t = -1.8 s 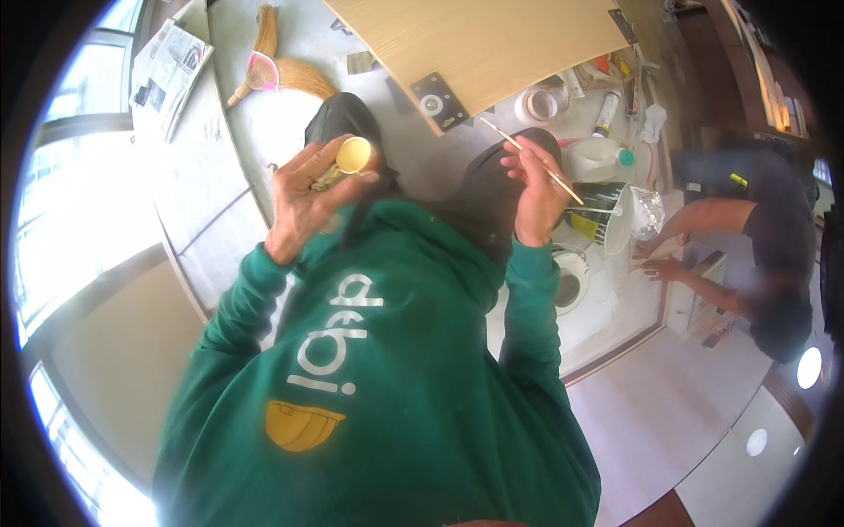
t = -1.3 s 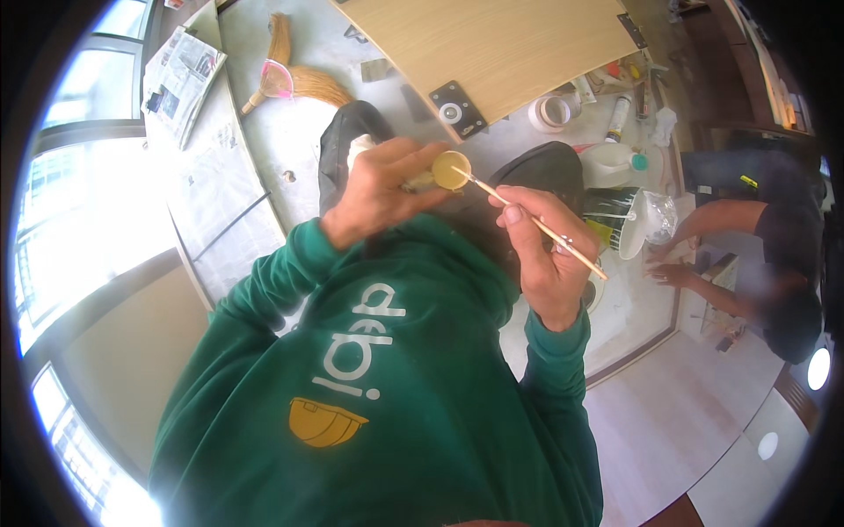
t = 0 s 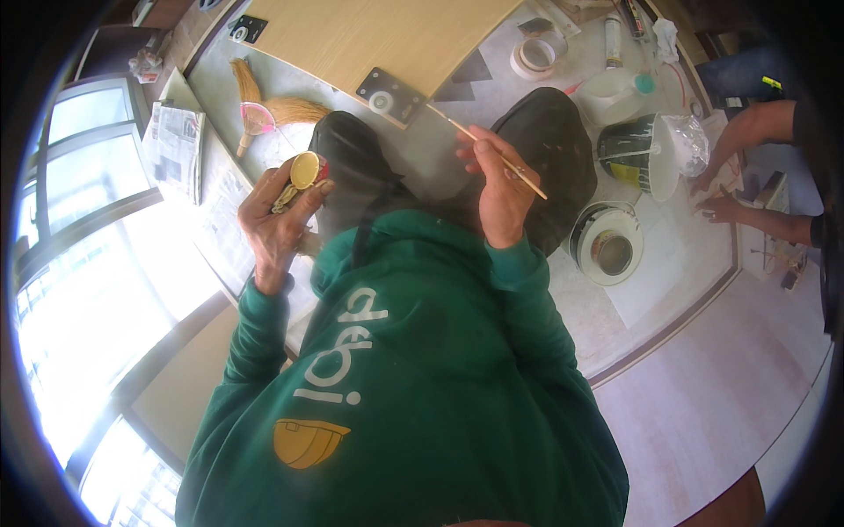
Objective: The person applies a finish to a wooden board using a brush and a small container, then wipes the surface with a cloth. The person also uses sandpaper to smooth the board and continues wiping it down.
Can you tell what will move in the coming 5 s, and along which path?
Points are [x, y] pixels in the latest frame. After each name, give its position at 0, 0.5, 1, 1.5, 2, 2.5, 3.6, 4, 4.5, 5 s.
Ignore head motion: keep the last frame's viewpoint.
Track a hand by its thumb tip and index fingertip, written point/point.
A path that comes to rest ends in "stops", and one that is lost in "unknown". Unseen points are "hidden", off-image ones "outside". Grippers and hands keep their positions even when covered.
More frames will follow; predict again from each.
small cup of yellow finish: [307, 170] [309, 172] [311, 173] [311, 174] [314, 175] [319, 181] [329, 182] [347, 185] stops
thin wooden paintbrush: [487, 152] [479, 156] [478, 157] [475, 159] [471, 167] [488, 150] [518, 113] [532, 94] [546, 90] [543, 101]
stained wiping cloth: [285, 199] [286, 201] [288, 202] [290, 202] [293, 203] [299, 209] [308, 210] [324, 213] stops
left hand: [326, 188]/[303, 159] [330, 190]/[306, 161] [331, 191]/[307, 163] [332, 191]/[308, 162] [332, 192]/[314, 162] [335, 197]/[317, 169] [344, 201]/[329, 172] [362, 206]/[344, 172] stops
right hand: [481, 142]/[473, 127] [471, 148]/[460, 133] [467, 147]/[458, 133] [466, 150]/[454, 136] [463, 159]/[455, 144] [481, 140]/[472, 125] [511, 100]/[502, 85] [527, 82]/[517, 69] [541, 79]/[531, 66] [524, 81]/[514, 69]

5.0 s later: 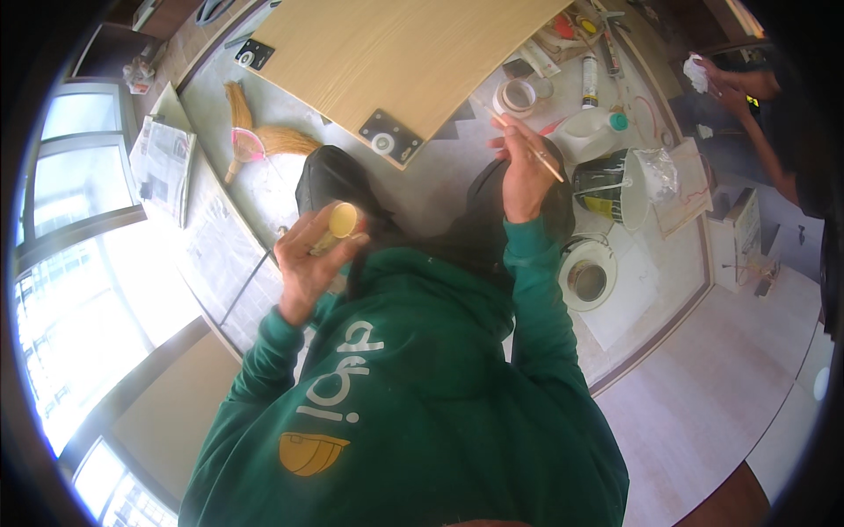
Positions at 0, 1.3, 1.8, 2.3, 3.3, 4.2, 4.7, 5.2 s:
small cup of yellow finish: [346, 220] [254, 21] hidden hidden hidden hidden hidden hidden
thin wooden paintbrush: [527, 145] [612, 34] [556, 23] [541, 50] hidden hidden [568, 5] [547, 5]
stained wiping cloth: [323, 245] [271, 48] outside outside outside outside [256, 42] [274, 15]
left hand: [358, 239]/[340, 205] [278, 0]/[242, 22] outside outside outside outside [245, 2]/[223, 35] outside/[229, 7]
right hand: [512, 126]/[503, 114] [610, 35]/[602, 37] [560, 35]/[567, 38] [541, 53]/[547, 59] [530, 18]/[532, 1] [557, 4]/[574, 1] [555, 6]/[572, 10] [539, 8]/[551, 8]

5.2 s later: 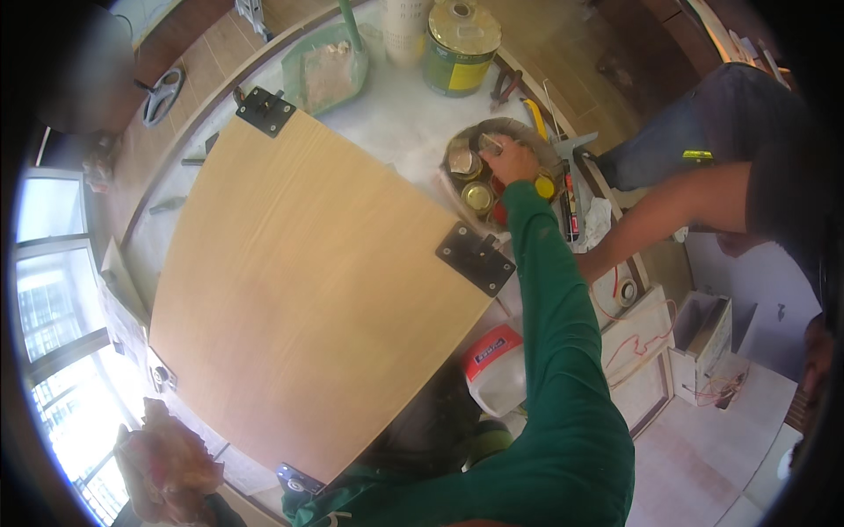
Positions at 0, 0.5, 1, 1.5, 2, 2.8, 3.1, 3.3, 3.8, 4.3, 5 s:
thin wooden paintbrush: [492, 142] [490, 145] [521, 173] hidden hidden [508, 182] [504, 181] [514, 176] [537, 164] [540, 147] hidden
stained wiping cloth: [167, 452] [164, 445] [151, 459] [148, 458] [148, 453] [152, 464] [153, 465] [153, 464] [158, 466] [157, 461] [158, 455]
small round tin lid: [483, 145] [487, 148] [499, 151] stops
left hand: [153, 469]/[123, 417] [134, 457]/[113, 410] [124, 470]/[95, 426] [106, 454]/[95, 415] [116, 455]/[83, 413] [123, 462]/[97, 428] [99, 443]/[128, 446] [111, 459]/[134, 452] [119, 456]/[133, 447] [106, 436]/[135, 442] [111, 455]/[114, 412]
right hand: [481, 151]/[497, 144] [491, 148]/[502, 147] [515, 186]/[520, 183] [494, 204]/[514, 188] [475, 193]/[497, 177] [496, 187]/[512, 178] [493, 186]/[500, 178] [495, 186]/[500, 180] [534, 181]/[550, 166] [524, 156]/[543, 142] [508, 151]/[522, 150]

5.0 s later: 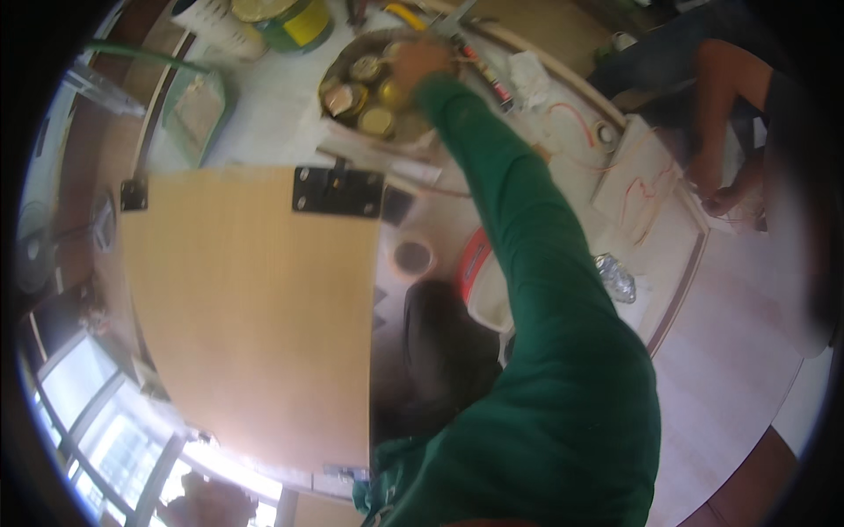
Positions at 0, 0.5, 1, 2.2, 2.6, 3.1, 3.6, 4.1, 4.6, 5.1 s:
small cup of yellow finish: hidden hidden outside [406, 474] [402, 369] [397, 311] [390, 303] [397, 329] stops
thin wooden paintbrush: hidden hidden [457, 444] outside [579, 498] [582, 518] [599, 514] [550, 489] [558, 474] [563, 464]
stained wiping cloth: [211, 502] outside outside [363, 457] [387, 372] [404, 340] [397, 337] [409, 399] [407, 511] [420, 478]
left hand: [173, 518]/[169, 485] outside outside [416, 458]/[410, 448] [418, 364]/[405, 341] [410, 308]/[387, 289] [402, 304]/[372, 285] [416, 395]/[412, 391] [399, 508]/[401, 499] [391, 468]/[407, 456]
right hand: [399, 62]/[414, 53] [429, 50]/[448, 36] [438, 455]/[446, 429] outside [555, 465]/[572, 451] [572, 482]/[586, 466] [601, 488]/[616, 478] [538, 485]/[556, 482] outside [538, 471]/[577, 450]

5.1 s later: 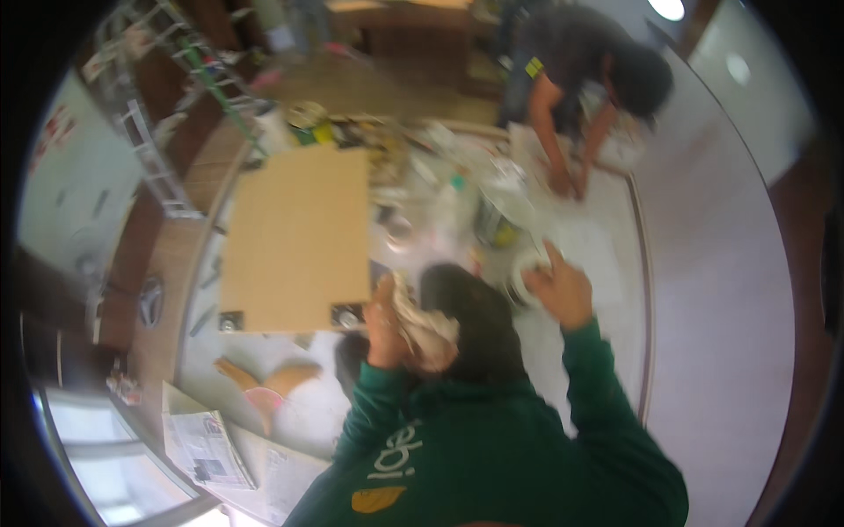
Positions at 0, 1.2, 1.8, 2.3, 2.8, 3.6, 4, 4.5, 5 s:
thin wooden paintbrush: [541, 261] [566, 302] [556, 292] [542, 278] [521, 268] [512, 286] [535, 282] [519, 277] [536, 281]
stained wiping cloth: [423, 329] [503, 278] [533, 282] [504, 289] [484, 309] [460, 327] [457, 316] [475, 324] [442, 297]
left hand: [386, 280]/[400, 279] [546, 290]/[543, 288] [536, 285]/[536, 277] [507, 275]/[508, 270] [484, 282]/[479, 266] [457, 270]/[461, 266] [430, 267]/[440, 265] [471, 274]/[470, 267] [425, 256]/[426, 258]
right hand: [522, 274]/[540, 244] [559, 296]/[561, 295] [540, 280]/[532, 283] [516, 279]/[511, 280] [490, 268]/[481, 284] [495, 256]/[463, 273] [517, 252]/[493, 230] [496, 257]/[487, 220] [513, 260]/[497, 223]

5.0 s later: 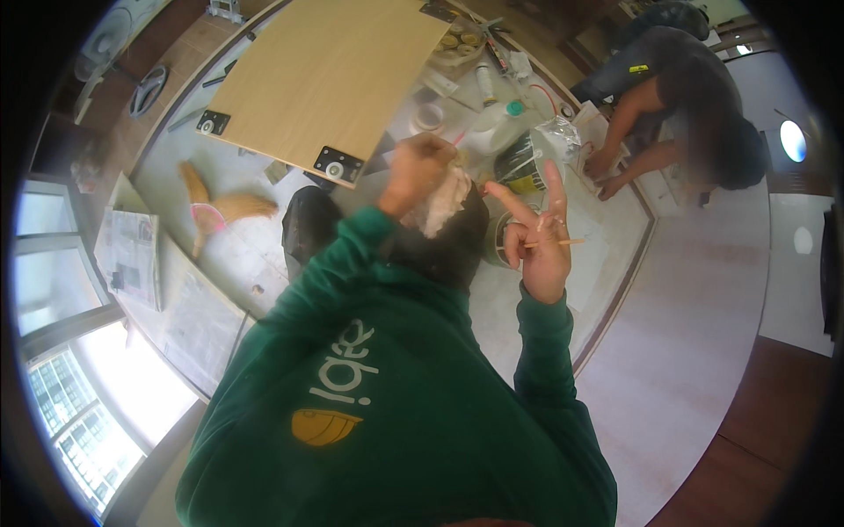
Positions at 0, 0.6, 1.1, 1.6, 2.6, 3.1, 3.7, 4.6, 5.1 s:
thin wooden paintbrush: [551, 242] [540, 243] [505, 211] [489, 205] [478, 147] [477, 149] [480, 153] stops
stained wiping cloth: [443, 199] [448, 213] [464, 228] [422, 198] [355, 38] [370, 26] [365, 31] [348, 54] [322, 76]
left hand: [452, 150]/[450, 153] [461, 162]/[466, 166] [468, 191]/[478, 192] [394, 139]/[423, 142] [424, 30]/[427, 23] [433, 32]/[442, 28] [425, 42]/[436, 37] [410, 65]/[423, 58] [389, 73]/[397, 67]
right hand: [545, 207]/[548, 164] [523, 212]/[516, 178] [483, 194]/[485, 202] [443, 186]/[436, 184] [454, 124]/[445, 132] [457, 129]/[448, 136] [459, 134]/[451, 140] [459, 139]/[452, 145] [459, 143]/[451, 149]

